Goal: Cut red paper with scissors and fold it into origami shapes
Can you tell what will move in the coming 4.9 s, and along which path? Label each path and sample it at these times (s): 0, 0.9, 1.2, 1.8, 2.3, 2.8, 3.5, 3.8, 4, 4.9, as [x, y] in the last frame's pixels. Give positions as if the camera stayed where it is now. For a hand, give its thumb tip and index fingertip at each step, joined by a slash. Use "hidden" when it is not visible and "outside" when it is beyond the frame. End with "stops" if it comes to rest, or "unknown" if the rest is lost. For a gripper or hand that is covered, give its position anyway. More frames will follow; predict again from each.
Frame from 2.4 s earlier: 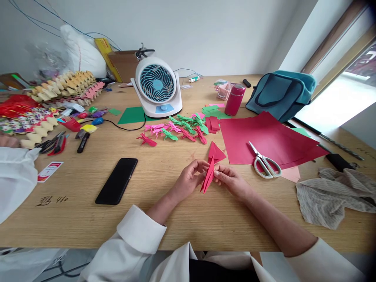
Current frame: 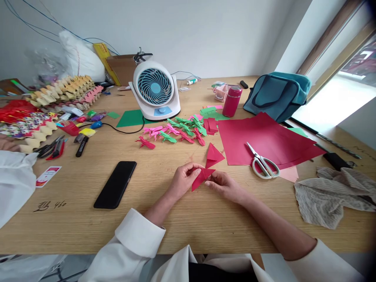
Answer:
small red folded paper triangle: [202, 177] [204, 174] [204, 176] [208, 173] [208, 183] [204, 192] [202, 195] [201, 196] [201, 197] [204, 194]
left hand: [202, 169]/[204, 169] [203, 171]/[205, 174] [201, 171]/[206, 172] [200, 172]/[201, 171] [197, 177]/[202, 176] [197, 180]/[202, 180] [197, 180]/[203, 185] [198, 181]/[204, 186] [198, 181]/[204, 187] [196, 186]/[204, 188]
right hand: [205, 183]/[207, 186] [210, 170]/[214, 179] [208, 172]/[210, 178] [212, 169]/[211, 170] [209, 174]/[206, 170] [206, 183]/[206, 185] [208, 190]/[206, 193] [207, 194]/[206, 197] [207, 197]/[206, 198] [208, 191]/[211, 194]

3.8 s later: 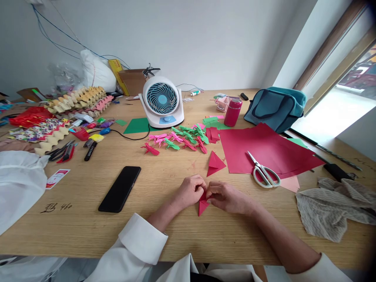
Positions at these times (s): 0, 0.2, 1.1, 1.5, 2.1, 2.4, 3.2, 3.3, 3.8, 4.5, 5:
small red folded paper triangle: [203, 203] [204, 204] [206, 201] [208, 204] [209, 204] [211, 205] [209, 204] [208, 203] [208, 197] [207, 197] [208, 193]
left hand: [200, 188]/[206, 193] [200, 188]/[206, 194] [198, 193]/[206, 195] [208, 204]/[207, 199] [213, 204]/[207, 197] [211, 206]/[206, 198] [205, 202]/[204, 200] [204, 201]/[202, 199] [204, 197]/[203, 196] [203, 195]/[203, 196] [202, 192]/[201, 195]
right hand: [209, 201]/[208, 204] [209, 204]/[208, 205] [210, 198]/[213, 201] [210, 202]/[210, 202] [210, 201]/[212, 203] [213, 204]/[215, 204] [209, 201]/[210, 203] [208, 200]/[207, 202] [209, 195]/[213, 200] [207, 195]/[211, 197] [214, 191]/[213, 193]

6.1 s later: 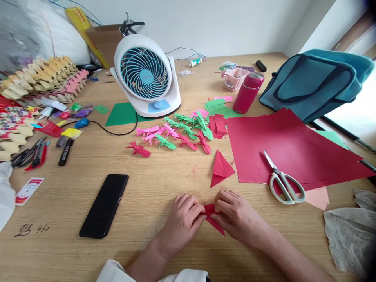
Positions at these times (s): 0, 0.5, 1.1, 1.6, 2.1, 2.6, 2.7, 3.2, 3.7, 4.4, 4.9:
left hand: [204, 214]/[203, 215] [200, 211]/[201, 213] [197, 208]/[198, 211] [197, 207]/[196, 210] [197, 206]/[196, 209] [199, 229]/[208, 217] [199, 229]/[207, 216] stops
right hand: [214, 213]/[220, 217] [214, 212]/[220, 216] [215, 210]/[222, 215] [215, 206]/[221, 214] stops

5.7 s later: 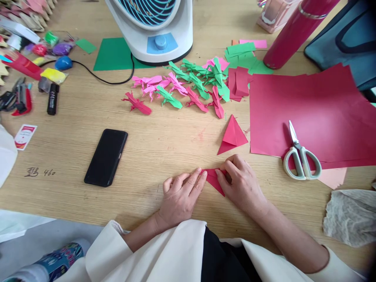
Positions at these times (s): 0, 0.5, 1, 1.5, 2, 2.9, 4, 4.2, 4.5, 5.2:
small red folded paper triangle: [212, 178] [212, 178] [212, 178] [212, 178] [216, 181] [230, 166] [230, 167] [231, 167] [232, 165] [234, 169]
left hand: [198, 189]/[206, 175] [211, 197]/[207, 174] [217, 206]/[208, 175] [207, 194]/[199, 171] [210, 178]/[215, 166] [229, 170]/[222, 171] [233, 169]/[227, 171] [235, 173]/[231, 169] [231, 174]/[227, 172] [229, 174]/[219, 178]
right hand: [219, 170]/[222, 176] [219, 170]/[223, 177] [220, 170]/[223, 177] [220, 169]/[223, 176] [224, 181]/[228, 185] [233, 169]/[235, 171] [231, 172]/[232, 168] [232, 171]/[234, 167] [234, 168]/[236, 168] [235, 170]/[238, 170]

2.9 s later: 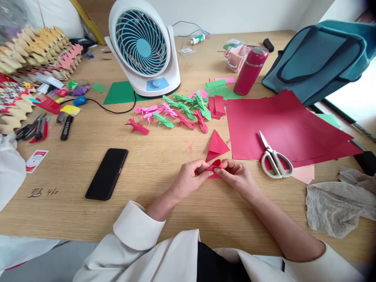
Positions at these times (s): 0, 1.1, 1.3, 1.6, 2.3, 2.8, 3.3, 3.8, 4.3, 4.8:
small red folded paper triangle: [214, 169] [214, 170] [215, 170] [216, 169] [218, 172] [216, 173] [213, 173] [216, 176] [216, 180] [216, 181]
left hand: [214, 173]/[209, 175] [215, 170]/[213, 175] [217, 174]/[216, 173] [216, 176]/[214, 176] [215, 178]/[208, 182] [217, 175]/[214, 178] [215, 173]/[211, 174] [214, 175]/[212, 177] [212, 177]/[214, 179] [213, 178]/[216, 180]
right hand: [215, 170]/[219, 174] [213, 172]/[216, 171] [215, 172]/[218, 170] [216, 169]/[219, 171] [216, 170]/[221, 172] [213, 173]/[217, 173] [216, 173]/[218, 173] [220, 177]/[223, 177] [222, 180]/[225, 183] [222, 181]/[224, 183]

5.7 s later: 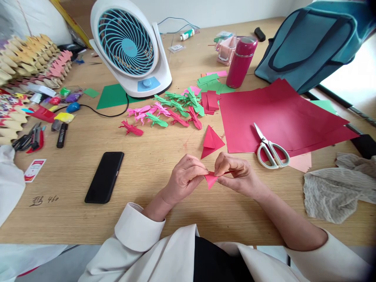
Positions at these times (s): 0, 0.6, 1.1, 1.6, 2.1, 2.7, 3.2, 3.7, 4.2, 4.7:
right hand: [215, 180]/[218, 181] [215, 183]/[219, 184] [214, 182]/[212, 182] [215, 183]/[223, 185] [216, 183]/[217, 186] [215, 181]/[210, 180] [220, 185]/[220, 179] [215, 184]/[213, 186] [223, 188]/[226, 187] [219, 181]/[221, 183]

